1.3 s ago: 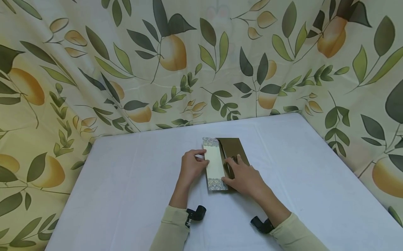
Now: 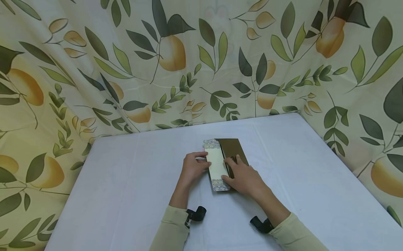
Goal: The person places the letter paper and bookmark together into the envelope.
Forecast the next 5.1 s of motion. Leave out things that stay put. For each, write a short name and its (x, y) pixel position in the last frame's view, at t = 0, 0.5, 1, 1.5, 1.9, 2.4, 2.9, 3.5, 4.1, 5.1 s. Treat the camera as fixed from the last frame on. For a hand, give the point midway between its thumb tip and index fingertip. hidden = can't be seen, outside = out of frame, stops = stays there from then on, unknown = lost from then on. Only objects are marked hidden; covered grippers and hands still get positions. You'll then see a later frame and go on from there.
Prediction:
left hand: (217, 159) (220, 159) (222, 159) (228, 159) (229, 160) (227, 158) (227, 160) (214, 156) (191, 154) (218, 164)

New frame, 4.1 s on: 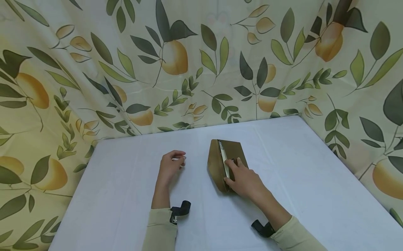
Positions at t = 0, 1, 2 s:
left hand: (193, 156) (220, 166) (232, 170)
right hand: (232, 170) (233, 170) (241, 170)

